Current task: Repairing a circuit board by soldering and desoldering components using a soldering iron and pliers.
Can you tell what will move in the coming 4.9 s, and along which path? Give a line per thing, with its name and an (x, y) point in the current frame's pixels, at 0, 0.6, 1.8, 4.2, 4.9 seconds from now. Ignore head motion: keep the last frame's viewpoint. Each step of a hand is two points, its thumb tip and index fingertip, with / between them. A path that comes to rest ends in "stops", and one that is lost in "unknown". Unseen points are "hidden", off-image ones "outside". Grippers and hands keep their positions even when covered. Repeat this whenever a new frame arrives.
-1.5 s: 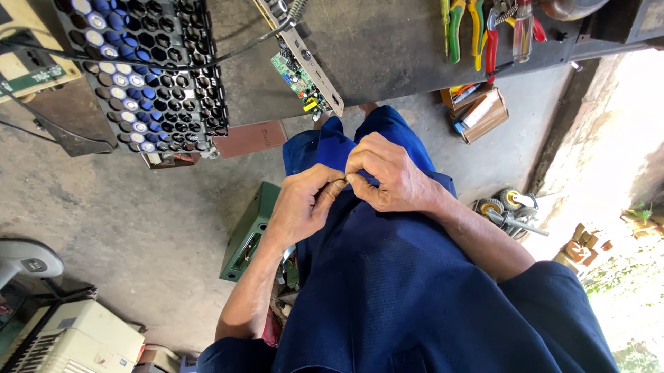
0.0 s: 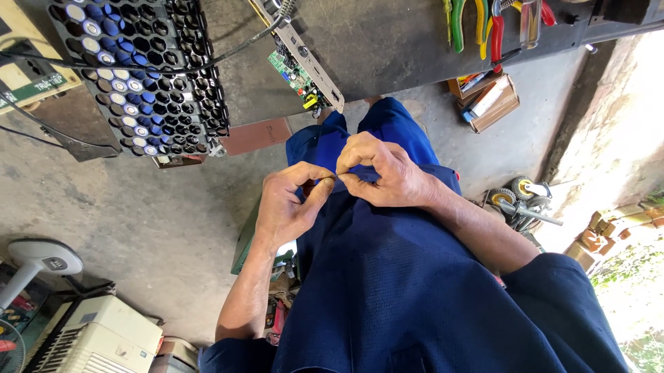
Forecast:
circuit board with gold control panel: (303, 65) (303, 65) (303, 65) (340, 59) (339, 66)
small white flux box: hidden hidden hidden outside (308, 27)
left hand: (331, 182)/(335, 182) (332, 173)/(333, 172) (327, 173)/(326, 172) (284, 129)/(270, 122) (301, 54)/(291, 24)
right hand: (339, 174)/(344, 166) (340, 163)/(346, 168) (335, 166)/(340, 167) outside (304, 38)/(322, 25)

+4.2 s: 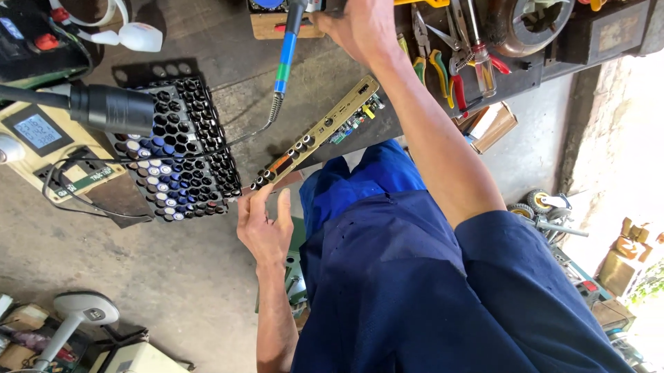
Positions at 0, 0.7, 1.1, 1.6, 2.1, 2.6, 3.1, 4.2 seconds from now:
thin black wire: hidden hidden hidden hidden hidden hidden (293, 225) (341, 213)
circuit board with gold control panel: (324, 131) (322, 140) (322, 140) (322, 140) (322, 140) (315, 146) (331, 137) (331, 137)
small white flux box: (314, 5) (295, 113) (299, 91) stops
left hand: (284, 191)/(273, 187) (291, 133)/(281, 113) (292, 109)/(284, 105) (283, 155)/(276, 143) (265, 191)/(264, 171) (214, 239)/(204, 227) (310, 214)/(286, 172) (336, 218)/(342, 219)
right hand: (318, 16)/outside (292, 123)/(305, 110) (304, 87)/(309, 79) (328, 74)/(335, 54) (360, 157)/(361, 137) (328, 146)/(320, 131) (320, 202)/(317, 191) (345, 216)/(343, 216)

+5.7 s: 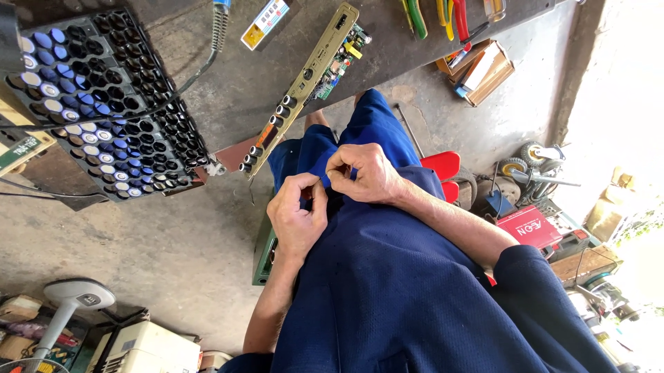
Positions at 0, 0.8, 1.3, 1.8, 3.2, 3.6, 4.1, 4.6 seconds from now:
thin black wire: (319, 183) (321, 185) (321, 185) (317, 180) (316, 177) (308, 182) (308, 188) (294, 186)
left hand: (316, 179)/(319, 182) (313, 180)/(317, 186) (311, 180)/(315, 187) (311, 181)/(312, 186) (310, 179)/(316, 181) (307, 182)/(313, 185) (304, 190)/(309, 198) (295, 186)/(301, 189)
right hand: (330, 172)/(329, 174) (327, 182)/(323, 173) (325, 179)/(322, 176) (323, 174)/(326, 178) (322, 171)/(325, 174) (323, 176)/(316, 169) (315, 184)/(315, 158) (306, 179)/(306, 160)

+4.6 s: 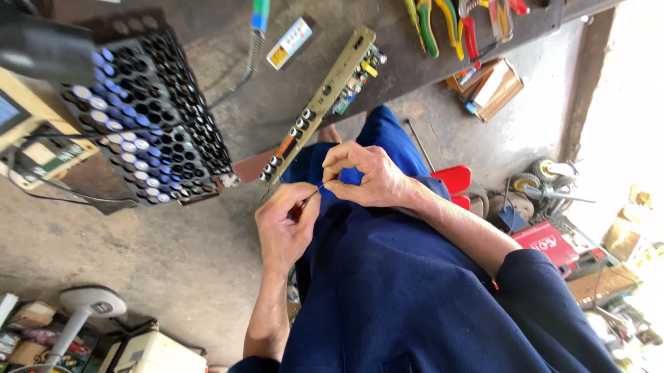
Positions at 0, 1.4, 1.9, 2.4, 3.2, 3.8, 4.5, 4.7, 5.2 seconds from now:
thin black wire: (314, 192) (272, 71) (279, 67) (279, 67) (278, 67) (279, 67) (274, 75) stops
blue-handled soldering iron: (260, 10) (371, 102) (351, 86) (344, 85) (342, 86) (345, 87) (340, 122) stops
left hand: (315, 191)/(321, 194) (266, 78)/(267, 80) (271, 77)/(272, 78) (272, 78)/(272, 79) (275, 77)/(274, 79) (276, 78)/(274, 77) (267, 84)/(267, 84) stops
right hand: (325, 185)/(326, 167) (362, 99)/(353, 88) (334, 81)/(330, 71) (329, 83)/(327, 73) (326, 81)/(324, 73) (331, 83)/(328, 75) (344, 130)/(328, 132) stops

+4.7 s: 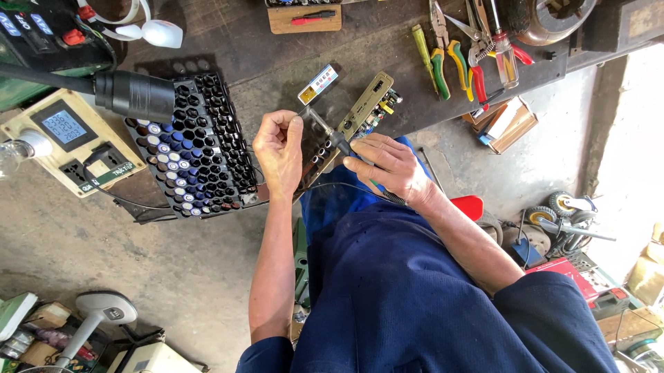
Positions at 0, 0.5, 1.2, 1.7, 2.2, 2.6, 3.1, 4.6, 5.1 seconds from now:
thin black wire: (302, 112) (304, 115) (303, 113) (305, 113) (308, 113) (309, 111) (310, 112) outside outside
blue-handled soldering iron: (358, 157) (357, 157) (363, 159) (378, 157) (388, 138) (390, 138) (389, 138) (411, 22) (408, 17)
left hand: (296, 118)/(296, 118) (298, 119)/(297, 118) (301, 117)/(300, 116) (301, 119)/(301, 117) (307, 119)/(305, 117) (309, 118)/(306, 117) (309, 119)/(306, 118) outside outside
right hand: (359, 163)/(344, 166) (359, 162)/(346, 164) (369, 158)/(346, 163) (360, 162)/(363, 147) (371, 132)/(373, 127) (367, 132)/(369, 127) (366, 133)/(369, 126) (398, 8)/outside outside

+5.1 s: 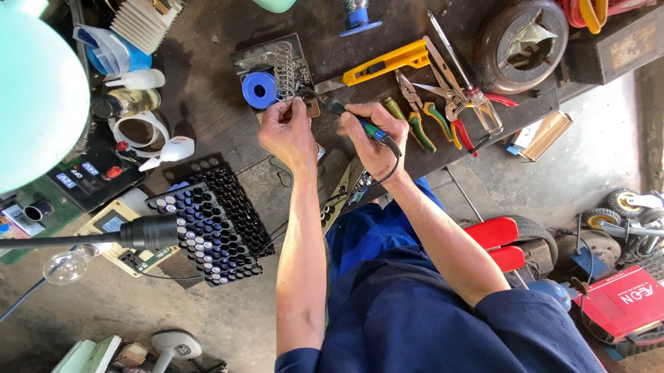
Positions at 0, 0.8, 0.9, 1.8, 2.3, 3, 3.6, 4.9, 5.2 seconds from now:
thin black wire: (296, 95) (298, 96) (298, 96) (298, 97) (287, 116) (287, 196) (289, 205) (285, 214) (285, 214)
blue-handled soldering iron: (360, 123) (357, 123) (357, 123) (358, 124) (369, 136) (373, 223) (377, 230) (354, 267) (356, 265)
left hand: (296, 103)/(293, 102) (298, 103)/(291, 99) (298, 104)/(292, 100) (299, 104)/(294, 101) (288, 123)/(289, 123) (285, 201)/(289, 202) (289, 211)/(291, 216) (285, 222)/(285, 227) (285, 221)/(284, 228)
right hand: (344, 113)/(343, 106) (341, 113)/(340, 108) (342, 112)/(341, 108) (341, 113)/(342, 109) (358, 129)/(353, 126) (359, 218)/(355, 207) (361, 227)/(360, 215) (376, 290)/(347, 282) (359, 274)/(345, 280)

